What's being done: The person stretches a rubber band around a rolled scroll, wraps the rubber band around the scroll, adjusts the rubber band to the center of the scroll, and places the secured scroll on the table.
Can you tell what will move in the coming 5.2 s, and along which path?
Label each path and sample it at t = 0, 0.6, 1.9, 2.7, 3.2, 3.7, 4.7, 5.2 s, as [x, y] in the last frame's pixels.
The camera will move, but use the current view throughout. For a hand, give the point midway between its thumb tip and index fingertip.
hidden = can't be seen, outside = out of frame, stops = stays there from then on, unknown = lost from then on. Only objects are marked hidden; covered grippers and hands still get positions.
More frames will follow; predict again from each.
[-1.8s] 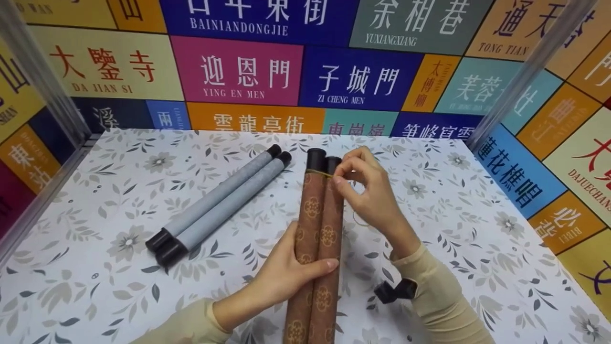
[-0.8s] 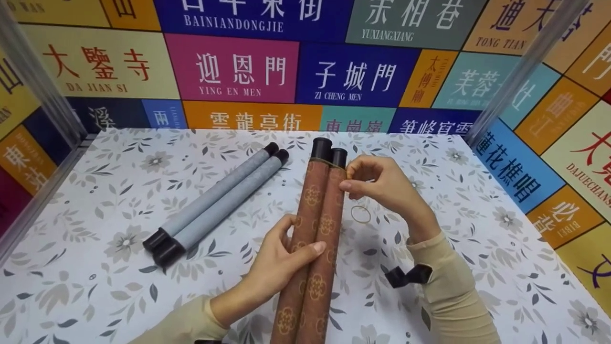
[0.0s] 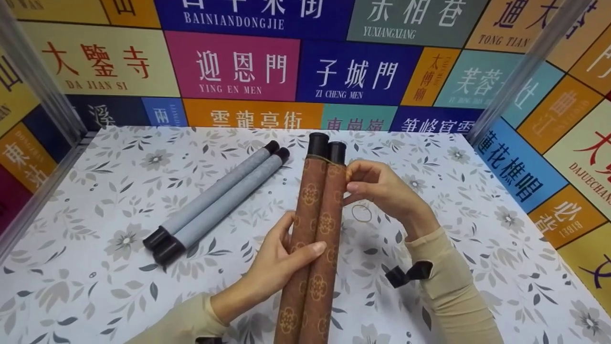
brown patterned rolled scroll: [313, 243] [317, 246] [328, 256] [324, 254] [332, 258] [329, 259] [333, 257] [330, 252]
yellow rubber band: [328, 161] [334, 163] [347, 177] [335, 172] [359, 185] [356, 184] [362, 185] [356, 187]
left hand: [326, 228] [331, 231] [344, 240] [342, 239] [347, 247] [345, 247] [348, 249] [344, 243]
right hand: [352, 182] [347, 182] [346, 168] [334, 174] [368, 164] [364, 169] [373, 180] [358, 168]

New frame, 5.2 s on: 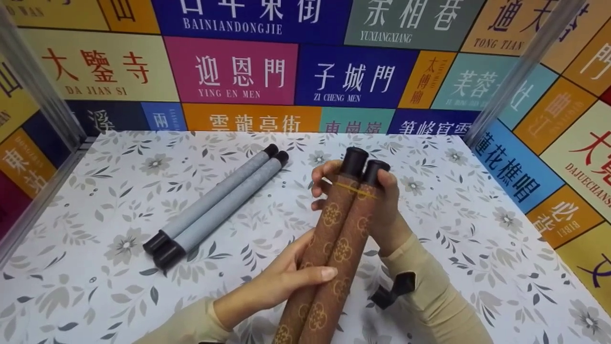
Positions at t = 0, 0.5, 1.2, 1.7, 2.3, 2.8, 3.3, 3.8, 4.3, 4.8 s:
brown patterned rolled scroll: [329, 254] [319, 247] [309, 241] [318, 237] [306, 228] [317, 235] [304, 225] [324, 237] [322, 232] [330, 239]
yellow rubber band: [355, 189] [325, 173] [316, 170] [331, 159] [309, 151] [329, 160] [312, 147] [337, 163] [329, 157] [344, 166]
left hand: [344, 245] [333, 231] [333, 230] [339, 241] [331, 232] [337, 238] [327, 225] [346, 243] [342, 239] [346, 251]
right hand: [357, 170] [328, 172] [318, 178] [343, 157] [318, 177] [338, 153] [311, 178] [346, 154] [328, 169] [347, 149]

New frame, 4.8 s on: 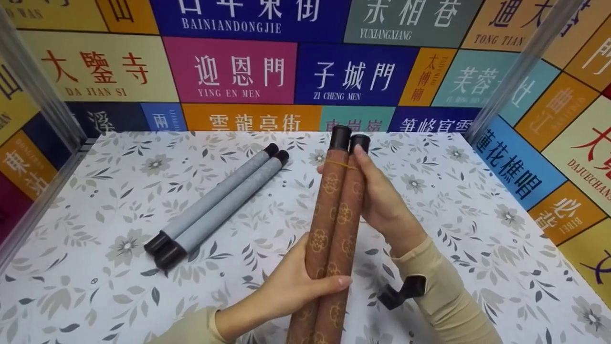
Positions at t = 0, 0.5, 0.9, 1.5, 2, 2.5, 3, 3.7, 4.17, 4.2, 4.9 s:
brown patterned rolled scroll: [331, 239] [318, 225] [326, 232] [322, 228] [322, 232] [326, 232] [314, 226] [321, 227] [319, 220] [320, 219] [335, 214]
yellow rubber band: [345, 165] [326, 156] [337, 165] [326, 164] [326, 173] [336, 175] [320, 171] [320, 177] [323, 171] [325, 171] [338, 164]
left hand: [347, 251] [339, 234] [345, 245] [342, 239] [341, 240] [344, 244] [336, 233] [338, 236] [339, 235] [341, 236] [349, 256]
right hand: [347, 148] [322, 169] [345, 152] [331, 167] [322, 172] [337, 154] [309, 189] [318, 174] [317, 178] [319, 176] [342, 155]

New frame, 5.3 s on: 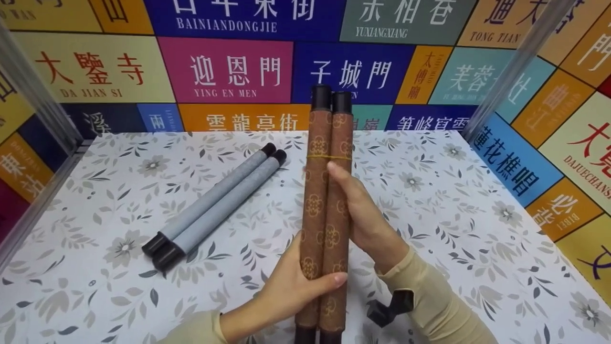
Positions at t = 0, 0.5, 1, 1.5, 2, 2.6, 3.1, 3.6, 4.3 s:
brown patterned rolled scroll: [326, 205] [332, 212] [326, 208] [330, 212] [333, 212] [333, 212] [323, 204] [312, 203] [325, 203]
yellow rubber band: [328, 157] [334, 165] [325, 165] [332, 170] [332, 173] [337, 174] [326, 163] [311, 168] [322, 176]
right hand: [330, 160] [341, 152] [328, 161] [334, 158] [332, 160] [333, 165] [331, 166] [315, 173] [318, 171]

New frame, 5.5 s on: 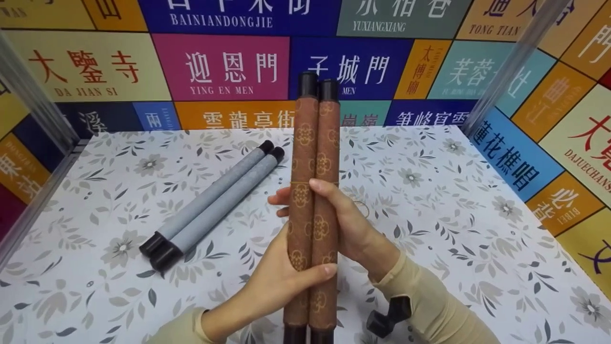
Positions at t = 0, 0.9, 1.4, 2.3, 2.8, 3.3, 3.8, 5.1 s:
yellow rubber band: [307, 183] [305, 189] [311, 185] [309, 187] [313, 191] [311, 190] [309, 200] [313, 198]
right hand: [301, 183] [306, 184] [318, 166] [324, 168] [335, 193] [323, 188] [309, 199] [321, 216]

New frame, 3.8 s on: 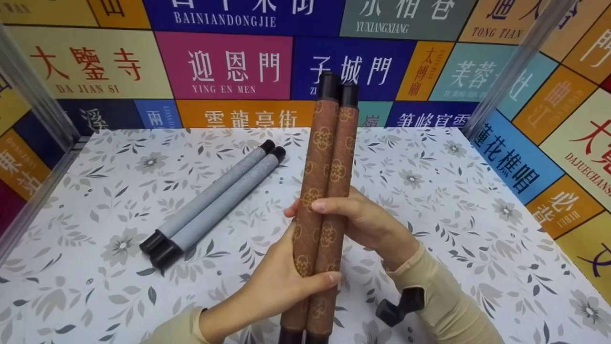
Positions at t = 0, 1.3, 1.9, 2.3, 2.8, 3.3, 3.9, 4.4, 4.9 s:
brown patterned rolled scroll: [323, 200] [316, 196] [316, 196] [319, 197] [321, 202] [312, 205] [302, 203] [299, 205] [298, 206]
yellow rubber band: [311, 200] [316, 198] [314, 197] [316, 198] [320, 199] [312, 194] [302, 191] [299, 196] [297, 196]
left hand: [339, 242] [336, 237] [335, 236] [338, 237] [335, 234] [316, 222] [302, 211] stops
right hand: [312, 199] [323, 217] [319, 202] [323, 195] [332, 172] [327, 171] [316, 180] [310, 186] [308, 189]

